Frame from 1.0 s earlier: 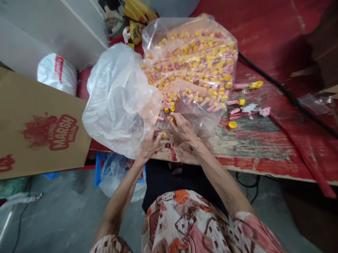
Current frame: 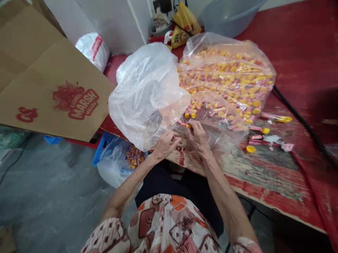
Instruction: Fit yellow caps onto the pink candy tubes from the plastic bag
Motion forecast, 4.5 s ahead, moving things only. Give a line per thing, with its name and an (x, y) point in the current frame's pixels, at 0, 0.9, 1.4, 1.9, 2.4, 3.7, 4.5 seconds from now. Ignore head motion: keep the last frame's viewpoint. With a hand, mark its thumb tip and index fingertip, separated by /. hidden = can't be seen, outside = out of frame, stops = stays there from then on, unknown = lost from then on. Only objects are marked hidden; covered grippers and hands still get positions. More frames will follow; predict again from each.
pink candy tube with yellow cap: (175, 138) (172, 144) hidden hidden hidden hidden hidden
pink candy tube with yellow cap: (185, 125) (185, 127) (186, 127) (185, 127) (184, 126) (184, 128) (179, 133)
left hand: (179, 139)/(178, 138) (172, 145)/(173, 145) unknown
right hand: (188, 127)/(184, 125) (187, 128)/(188, 131) (188, 128)/(188, 131) (188, 127)/(187, 130) (188, 127)/(186, 130) (187, 127)/(189, 132) (188, 128)/(184, 131)

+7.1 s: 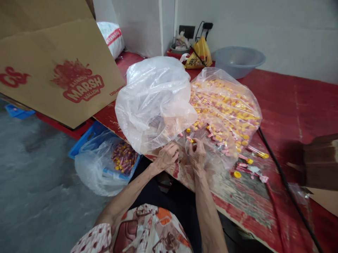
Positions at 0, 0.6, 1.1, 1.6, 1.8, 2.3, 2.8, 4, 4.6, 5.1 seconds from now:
pink candy tube with yellow cap: (190, 140) (186, 141) (185, 143) (182, 141) (175, 145) hidden hidden hidden hidden hidden
left hand: (176, 150)/(179, 152) (152, 153)/(154, 151) (140, 143)/(139, 136) (157, 138)/(159, 135) (172, 143)/(174, 143) (184, 145)/(184, 142) (179, 151)/(178, 153) (178, 157)/(180, 159) (181, 157)/(182, 159) (178, 154)/(181, 155)
right hand: (190, 142)/(189, 140) (188, 143)/(186, 141) (186, 143)/(183, 144) (183, 142)/(181, 145) (180, 146)/(179, 146) (200, 145)/(196, 142) (194, 146)/(189, 145) (187, 134)/(188, 130) (191, 139)/(190, 136) (192, 139)/(190, 137)

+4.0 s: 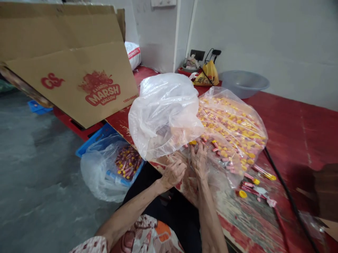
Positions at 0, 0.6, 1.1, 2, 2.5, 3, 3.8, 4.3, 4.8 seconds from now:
pink candy tube with yellow cap: hidden (198, 148) (198, 149) (194, 148) (191, 149) (183, 151) hidden hidden hidden
left hand: (182, 167)/(184, 170) (185, 168)/(186, 170) (182, 164)/(185, 166) (166, 132)/(170, 129) (168, 136)/(168, 134) (179, 155)/(182, 152) (187, 156)/(185, 156) (189, 156)/(189, 157) (195, 159)/(195, 159)
right hand: (192, 146)/(194, 141) (196, 151)/(195, 148) (197, 151)/(195, 149) (194, 151)/(192, 149) (193, 151)/(189, 151) (186, 151)/(186, 153) (197, 153)/(192, 150) (202, 153)/(198, 150) (209, 154)/(205, 150)

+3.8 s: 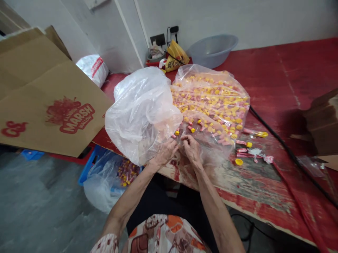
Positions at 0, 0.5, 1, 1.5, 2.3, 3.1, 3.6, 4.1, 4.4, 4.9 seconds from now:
left hand: (177, 146)/(177, 147) (179, 146)/(180, 147) (187, 147)/(187, 146) (185, 146)/(186, 145) (184, 146)/(184, 145) stops
right hand: (185, 141)/(181, 140) (190, 138)/(186, 137) (197, 137)/(194, 134) (195, 137)/(192, 135) (194, 137)/(190, 135) (193, 137)/(190, 136) stops

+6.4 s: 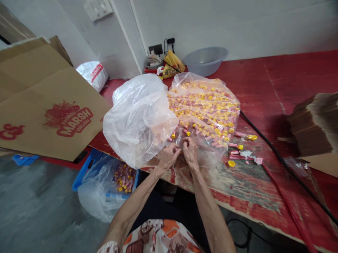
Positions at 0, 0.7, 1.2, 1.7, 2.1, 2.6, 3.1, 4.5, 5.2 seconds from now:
left hand: (178, 149)/(178, 148) (179, 149)/(178, 148) (177, 149)/(177, 149) (182, 148)/(182, 147) (179, 147)/(179, 146) (178, 144)/(177, 144) (179, 146)/(179, 145) (184, 150)/(186, 143) (180, 149)/(182, 141)
right hand: (185, 143)/(182, 141) (186, 142)/(182, 141) (185, 142)/(180, 141) (192, 140)/(189, 138) (192, 140)/(188, 138) (182, 151)/(177, 141) (191, 147)/(186, 144) (185, 151)/(182, 139) (187, 146)/(186, 144)

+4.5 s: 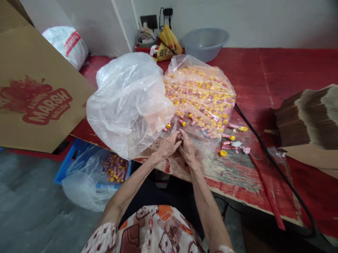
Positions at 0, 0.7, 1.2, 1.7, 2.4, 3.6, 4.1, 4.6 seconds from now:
left hand: (179, 140)/(181, 133) (175, 139)/(177, 132) (178, 140)/(180, 134) (174, 140)/(175, 137) (168, 138)/(168, 136) (168, 138)/(168, 137) (172, 134)/(169, 130) (177, 132)/(176, 129)
right hand: (179, 141)/(177, 130) (182, 137)/(180, 135) (179, 140)/(174, 132) (190, 137)/(185, 132) (192, 135)/(190, 133) (193, 147)/(189, 154) (195, 145)/(193, 138) (190, 147)/(186, 140)

